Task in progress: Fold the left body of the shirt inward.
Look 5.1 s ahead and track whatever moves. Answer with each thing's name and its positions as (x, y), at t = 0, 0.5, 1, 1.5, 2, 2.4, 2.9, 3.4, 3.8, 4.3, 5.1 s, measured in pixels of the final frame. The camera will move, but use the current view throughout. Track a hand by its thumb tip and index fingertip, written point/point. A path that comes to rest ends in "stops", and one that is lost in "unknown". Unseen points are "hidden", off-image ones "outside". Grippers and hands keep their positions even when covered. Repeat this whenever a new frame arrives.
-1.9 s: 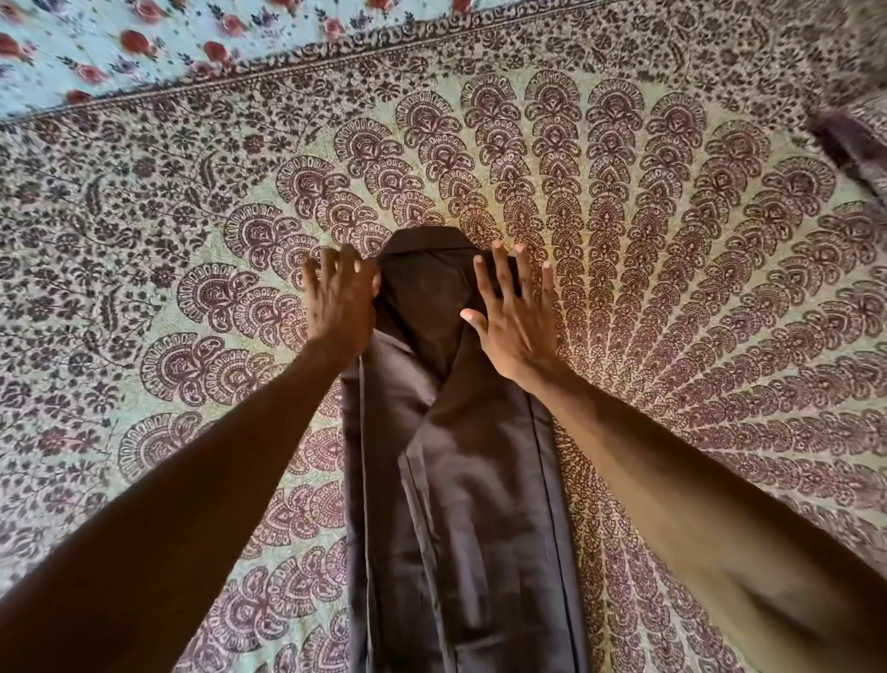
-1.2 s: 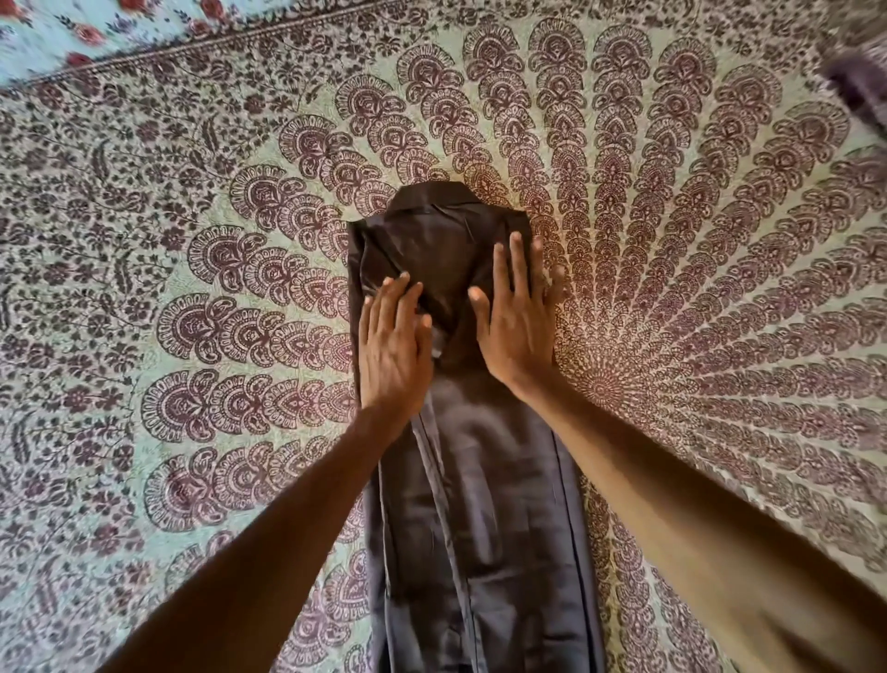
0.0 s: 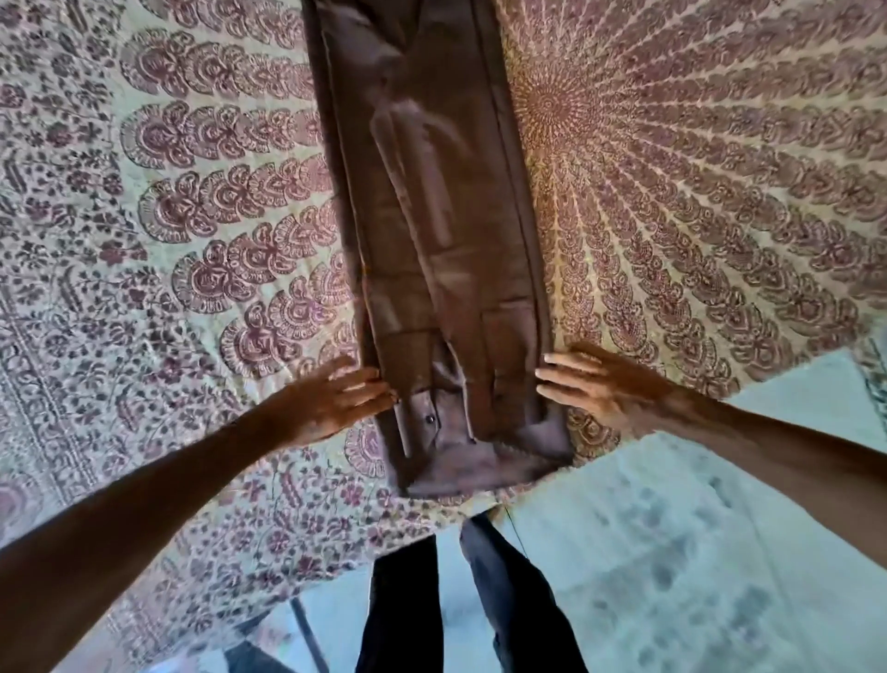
dark brown button-up shirt: (437, 222) (438, 224) (428, 145) (423, 124) (418, 103) (418, 111) (399, 8) outside outside outside (399, 9)
left hand: (342, 409)/(386, 391) (376, 428)/(393, 416) (349, 214)/(351, 217) (342, 171)/(347, 193) (319, 148)/(323, 133) (323, 198)/(351, 182) (308, 68)/(314, 59) (302, 18)/(299, 28) (306, 23)/(303, 33) (339, 8)/outside (368, 43)/(336, 8)

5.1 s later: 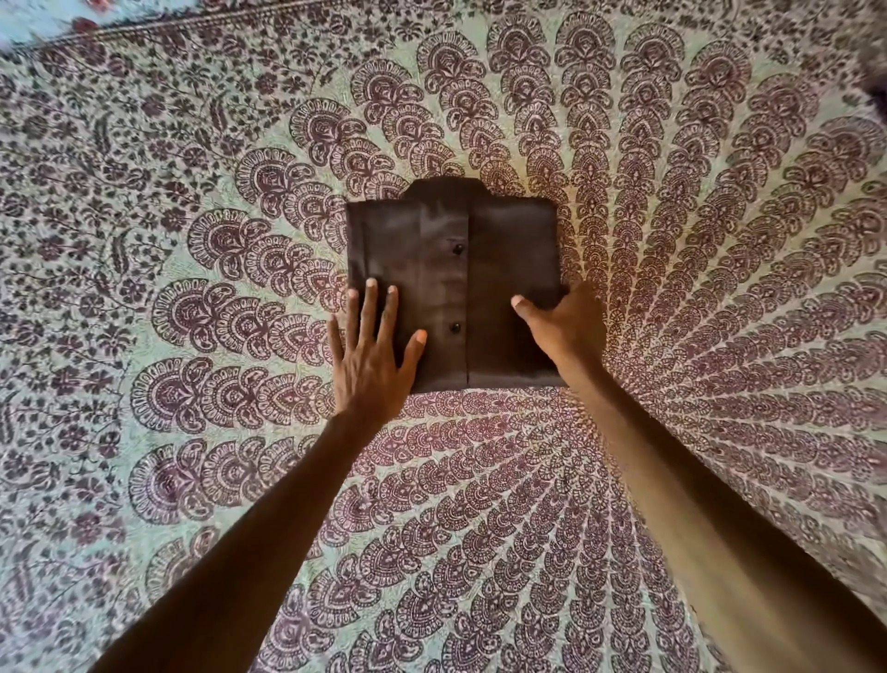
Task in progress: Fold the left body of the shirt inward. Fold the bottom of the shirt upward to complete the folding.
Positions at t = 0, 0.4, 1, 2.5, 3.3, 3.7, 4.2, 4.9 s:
dark brown button-up shirt: (456, 290) (461, 291) (428, 449) (393, 543) (389, 518) stops
left hand: (419, 333)/(389, 290) (412, 331)/(386, 298) (251, 471)/(325, 465) (306, 467)/(280, 463) (261, 450)/(255, 436) (341, 503)/(309, 459) (357, 529)/(360, 517) (360, 538)/(373, 489)
right hand: (513, 296)/(556, 297) (519, 272)/(521, 259) (329, 515)/(335, 468) (468, 442)/(487, 437) (475, 398)/(487, 384) (430, 455)/(446, 401) (458, 494)/(460, 489) (429, 539)/(391, 502)

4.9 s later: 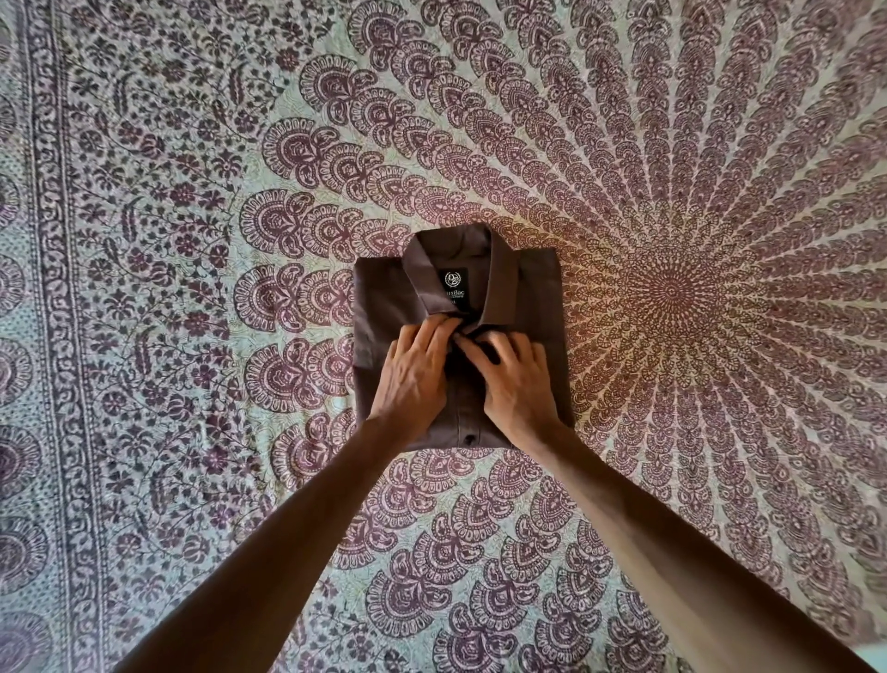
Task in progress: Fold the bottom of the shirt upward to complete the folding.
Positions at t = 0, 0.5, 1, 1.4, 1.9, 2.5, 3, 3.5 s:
dark brown button-up shirt: (462, 347) (462, 347) (463, 348) (460, 347) (454, 358) outside outside outside
left hand: (438, 359)/(454, 319) (430, 365)/(449, 330) (443, 365)/(452, 333) (389, 346)/(348, 332) (374, 331)/(356, 329) outside/(22, 633) outside outside/(18, 630)
right hand: (494, 376)/(465, 339) (484, 377)/(461, 335) (501, 361)/(505, 331) (539, 337)/(583, 320) (522, 333)/(533, 333) (235, 661)/(280, 616) (131, 663)/(198, 622) (111, 665)/(162, 601)

